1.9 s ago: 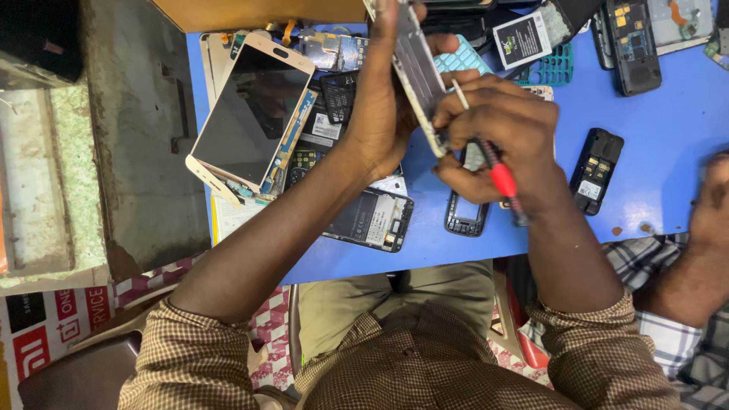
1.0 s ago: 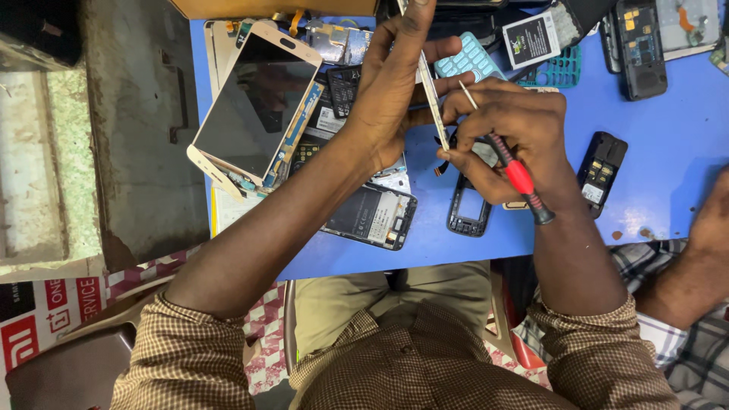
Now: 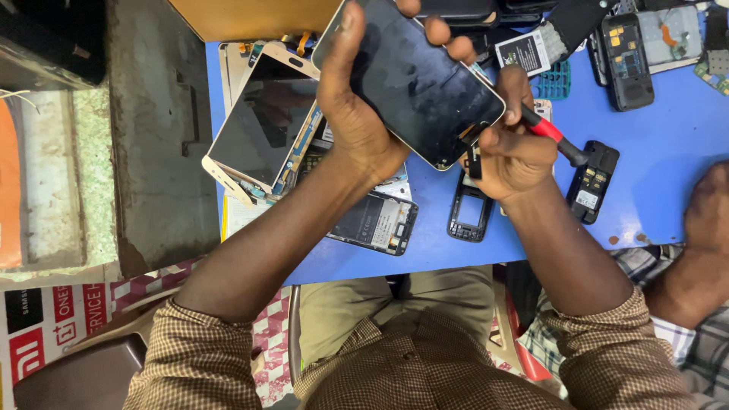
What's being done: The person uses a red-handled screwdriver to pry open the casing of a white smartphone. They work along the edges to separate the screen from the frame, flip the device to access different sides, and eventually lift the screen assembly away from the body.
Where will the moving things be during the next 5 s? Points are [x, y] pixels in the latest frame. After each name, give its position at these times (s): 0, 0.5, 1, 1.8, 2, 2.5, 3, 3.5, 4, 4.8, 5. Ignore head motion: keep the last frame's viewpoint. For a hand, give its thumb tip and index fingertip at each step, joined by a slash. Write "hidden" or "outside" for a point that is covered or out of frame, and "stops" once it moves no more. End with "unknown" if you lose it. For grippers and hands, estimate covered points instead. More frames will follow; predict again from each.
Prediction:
white smartphone screen and frame assembly: [410, 82] [410, 81] [407, 75] [400, 70] [395, 63] [397, 65] [415, 83] [429, 93] [430, 94] [424, 94] [420, 94]
red and black screwdriver: [539, 124] [536, 129] [536, 132] [540, 139] [540, 129] [530, 129] [491, 201] [493, 186] [497, 184] [490, 186] [485, 191]
left hand: [342, 11]/[407, 25] [333, 11]/[406, 28] [321, 7]/[412, 29] [306, 1]/[411, 23] [306, 3]/[402, 17] outside/[440, 16] [353, 9]/[443, 12] [384, 26]/[461, 26] [385, 28]/[460, 33] [384, 21]/[451, 33] [379, 29]/[443, 32]
right hand: [486, 135]/[512, 118] [485, 136]/[509, 127] [474, 140]/[507, 134] [461, 136]/[495, 126] [462, 120]/[493, 107] [475, 106]/[489, 97] [431, 172]/[438, 154] [433, 158]/[437, 146] stops

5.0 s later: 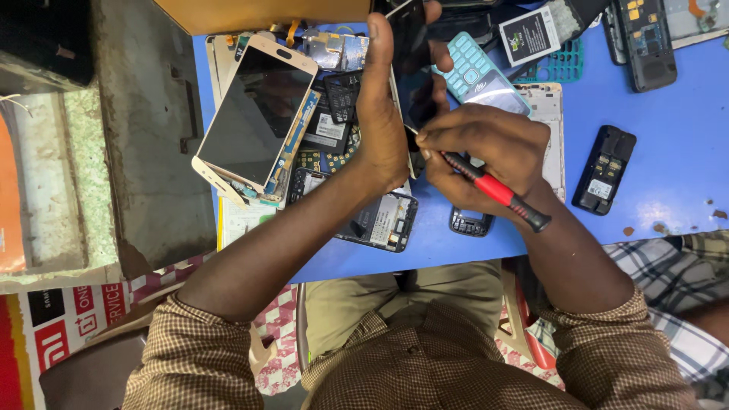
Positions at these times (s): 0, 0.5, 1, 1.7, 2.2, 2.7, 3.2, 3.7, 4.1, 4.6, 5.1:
white smartphone screen and frame assembly: [412, 82] [431, 107] [453, 122] [445, 111] [459, 134] [467, 136] [471, 134] [465, 134] [469, 128] [467, 129] [457, 127]
red and black screwdriver: [484, 182] [493, 181] [509, 179] [504, 190] [532, 179] [549, 178] [551, 179] [557, 173] [553, 172] [562, 169] [567, 160]
left hand: [362, 16]/[435, 13] [390, 53]/[454, 48] [415, 66]/[483, 67] [409, 45]/[477, 52] [438, 77]/[496, 78] [434, 89]/[492, 102] [445, 90]/[500, 87] [430, 84]/[492, 106] [439, 88]/[500, 88] [427, 86]/[500, 84] [408, 82]/[486, 104]
right hand: [426, 149]/[431, 141] [435, 142]/[442, 130] [451, 133]/[459, 120] [445, 154]/[448, 147] [468, 127]/[481, 122] [483, 120]/[499, 111] [480, 125]/[499, 109] [491, 117]/[508, 107] [486, 120]/[503, 110] [492, 115]/[507, 105] [505, 104]/[513, 94]

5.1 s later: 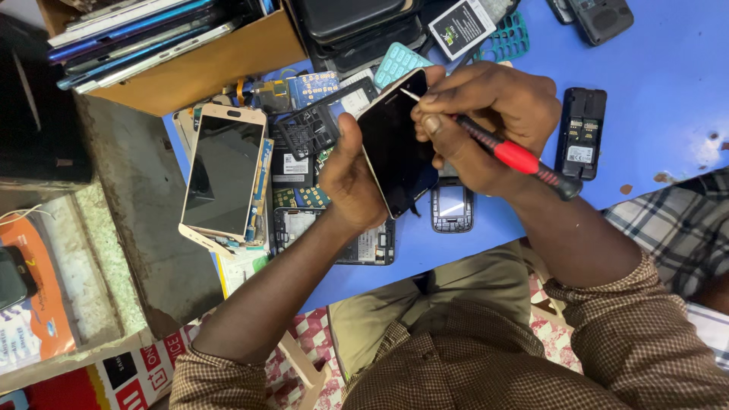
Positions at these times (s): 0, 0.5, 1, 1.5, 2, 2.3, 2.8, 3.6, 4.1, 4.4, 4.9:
white smartphone screen and frame assembly: [400, 142] [402, 145] [405, 147] [378, 138] [326, 103] [337, 108] [333, 84] [303, 102] [312, 108] [314, 106] [308, 106]
red and black screwdriver: [503, 150] [501, 156] [505, 153] [530, 135] [461, 112] [465, 130] [487, 97] [460, 139] [458, 138] [450, 146] [427, 160]
left hand: [339, 117]/[425, 112] [347, 109]/[424, 99] [353, 117]/[423, 119] [302, 97]/[403, 77] [214, 79]/[292, 19] [228, 81]/[266, 21] [319, 125]/[294, 11] [298, 97]/[318, 52] [298, 97]/[329, 57] [298, 99]/[332, 62] [243, 68]/[315, 44]
right hand: [431, 113]/[434, 102] [423, 122]/[430, 111] [425, 124]/[429, 115] [457, 100]/[453, 90] [399, 141]/[412, 112] [394, 130]/[399, 99] [426, 97]/[411, 96] [401, 140]/[406, 129] [396, 129]/[401, 136] [388, 134]/[394, 141] [382, 197]/[391, 156]

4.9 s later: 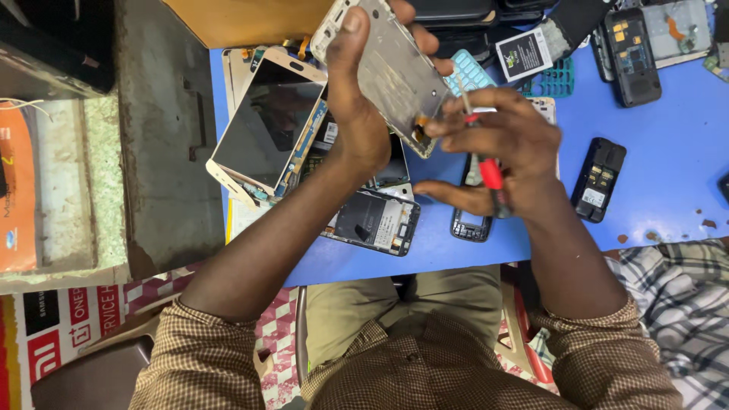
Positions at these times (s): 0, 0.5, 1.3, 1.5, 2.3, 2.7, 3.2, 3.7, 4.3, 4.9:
white smartphone screen and frame assembly: [385, 73] [414, 69] [446, 72] [432, 72] [429, 68] [437, 66] [462, 53] [457, 63] [436, 106] [447, 128]
red and black screwdriver: [485, 157] [483, 156] [522, 138] [508, 146] [500, 153] [523, 156] [588, 134] [584, 83] [573, 68] [566, 75]
left hand: [345, 11]/[408, 15] [433, 41]/outside [470, 106]/[434, 1] [471, 109]/[446, 5] [464, 85]/[434, 9] [465, 65]/[415, 20] [416, 17]/[435, 39] [483, 152]/outside [501, 144]/[487, 43] [495, 152]/[502, 70]
right hand: [426, 183]/[453, 144] [429, 165]/[449, 142] [453, 157]/[488, 125] [439, 155]/[472, 126] [437, 148]/[468, 139] [438, 156]/[485, 138] [523, 98]/[580, 92] [545, 74]/[580, 61] [521, 131]/[551, 36] [501, 122]/[540, 24]

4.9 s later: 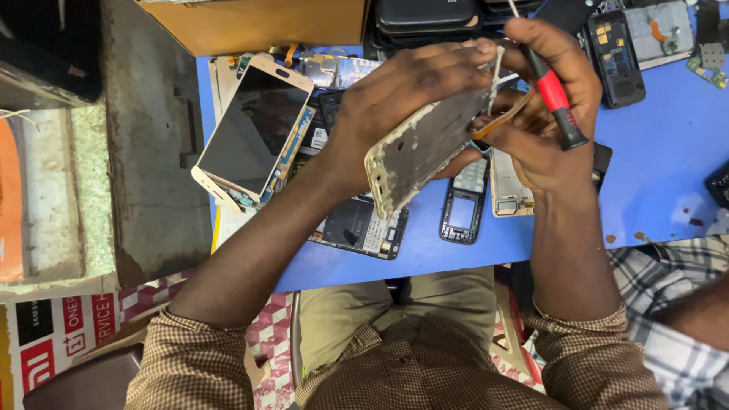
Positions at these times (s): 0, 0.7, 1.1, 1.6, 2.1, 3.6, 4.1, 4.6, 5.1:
white smartphone screen and frame assembly: [433, 132] [441, 155] [449, 159] [446, 161] [440, 161] [448, 32] [429, 50] [380, 63] [415, 82]
red and black screwdriver: [547, 80] [532, 99] [531, 104] [520, 103] [523, 100] [576, 88] [551, 96] [560, 116] [484, 185]
left hand: [480, 156]/[484, 76] [468, 161]/[478, 101] [478, 168]/[481, 107] [471, 166]/[476, 111] [476, 170]/[474, 110] [456, 84]/[443, 52] [461, 136]/[446, 30] [304, 32]/[441, 27] [362, 14]/[460, 45]
right hand: [486, 126]/[521, 31] [467, 122]/[489, 80] [467, 124]/[487, 92] [463, 132]/[484, 97] [458, 133]/[493, 101] [514, 74]/[558, 75] [504, 89]/[535, 82] [535, 111]/[518, 93] [431, 171]/[436, 149]

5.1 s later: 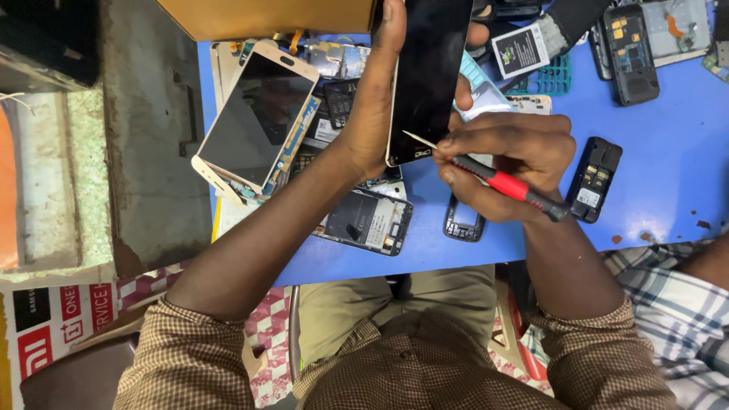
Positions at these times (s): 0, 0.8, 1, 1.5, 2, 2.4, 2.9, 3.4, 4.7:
white smartphone screen and frame assembly: [429, 71] [444, 82] [441, 82] [422, 78] [424, 81] [425, 82] [418, 81] [414, 89] [452, 105]
red and black screwdriver: [497, 180] [498, 178] [499, 180] [493, 191] [502, 184] [503, 186] [499, 188] [483, 198] [505, 201]
left hand: outside/[477, 33] [422, 13]/[486, 74] [417, 10]/[478, 58] [378, 10]/[454, 41] [387, 13]/[455, 44] [387, 17]/[450, 48] [379, 16]/[437, 44] [371, 34]/[427, 52] [414, 73]/[475, 93]
right hand: [442, 164]/[448, 141] [442, 168]/[443, 155] [446, 174]/[447, 161] [441, 172]/[443, 154] [446, 169]/[444, 161] [444, 169]/[445, 163] [442, 168]/[443, 164] [437, 162]/[440, 162] [451, 149]/[461, 143]

